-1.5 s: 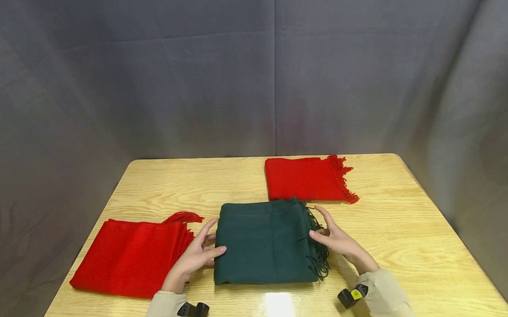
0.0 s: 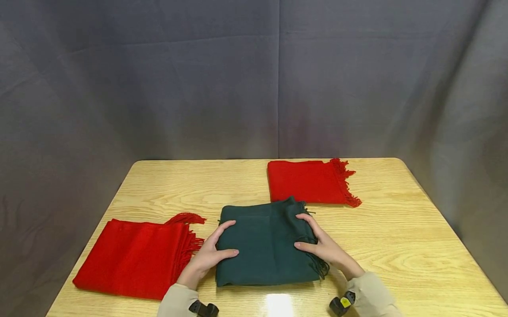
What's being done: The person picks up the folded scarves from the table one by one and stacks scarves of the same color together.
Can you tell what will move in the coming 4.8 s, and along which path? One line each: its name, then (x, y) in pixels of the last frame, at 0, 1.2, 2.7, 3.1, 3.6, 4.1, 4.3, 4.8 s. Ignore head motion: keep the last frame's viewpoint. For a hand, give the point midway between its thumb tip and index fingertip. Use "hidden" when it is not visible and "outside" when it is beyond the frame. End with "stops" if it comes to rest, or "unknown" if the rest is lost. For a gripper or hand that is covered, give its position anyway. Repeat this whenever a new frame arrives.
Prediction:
dark green folded scarf: (266, 243) (266, 236) (249, 217) (241, 207) (236, 199) (230, 190) (227, 185) hidden
left hand: (240, 231) (240, 226) (224, 205) (217, 197) (213, 189) (207, 181) (205, 177) unknown
right hand: (294, 225) (293, 223) (280, 203) (274, 194) (268, 186) (262, 177) (259, 173) unknown

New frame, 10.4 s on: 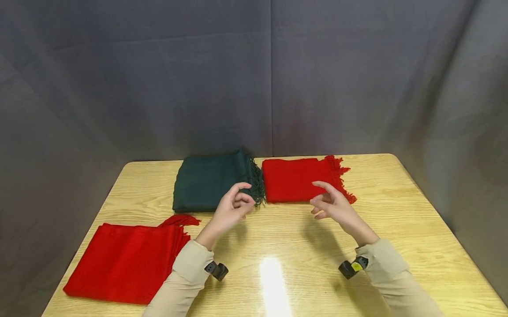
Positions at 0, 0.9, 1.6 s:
left hand: (254, 192) (266, 176) unknown
right hand: (308, 191) (322, 172) unknown

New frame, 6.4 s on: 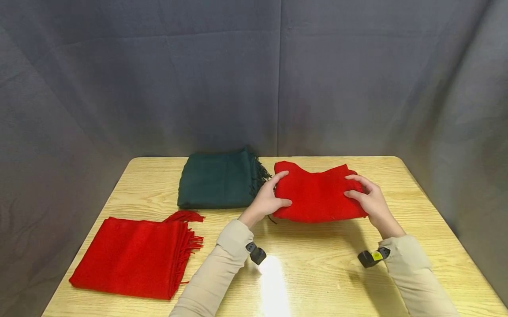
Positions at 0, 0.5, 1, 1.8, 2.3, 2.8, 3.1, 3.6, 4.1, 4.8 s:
red folded scarf: (317, 195) (321, 198) (321, 205) (313, 217) (308, 223) (303, 229) (299, 234) (296, 240) (293, 248) (288, 257)
left hand: (290, 185) (293, 187) (290, 194) (280, 206) (274, 213) (267, 220) (263, 224) (258, 231) (257, 237) (253, 244)
right hand: (340, 183) (342, 185) (344, 191) (339, 205) (337, 211) (333, 219) (330, 224) (325, 232) (322, 239) (315, 247)

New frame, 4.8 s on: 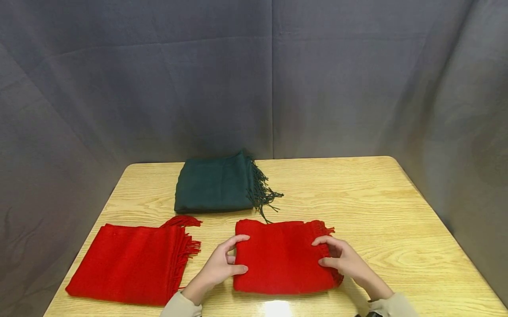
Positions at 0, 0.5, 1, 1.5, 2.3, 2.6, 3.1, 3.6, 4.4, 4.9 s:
left hand: (251, 246) (247, 252) (240, 247) (233, 231) (205, 223) (192, 224) (179, 224) (162, 226) (141, 227) (126, 226)
right hand: (313, 248) (313, 252) (319, 245) (315, 228) (282, 220) (273, 220) (254, 224) (236, 228) (215, 234) (199, 238)

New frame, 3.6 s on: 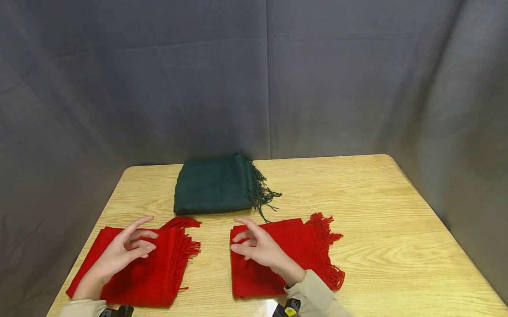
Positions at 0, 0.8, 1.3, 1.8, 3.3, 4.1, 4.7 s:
left hand: (161, 227) (141, 229) (126, 228) (110, 233) (118, 244) (116, 244) (117, 240)
right hand: (235, 228) (214, 233) (198, 239) (191, 243) (172, 245) (175, 249) (176, 245)

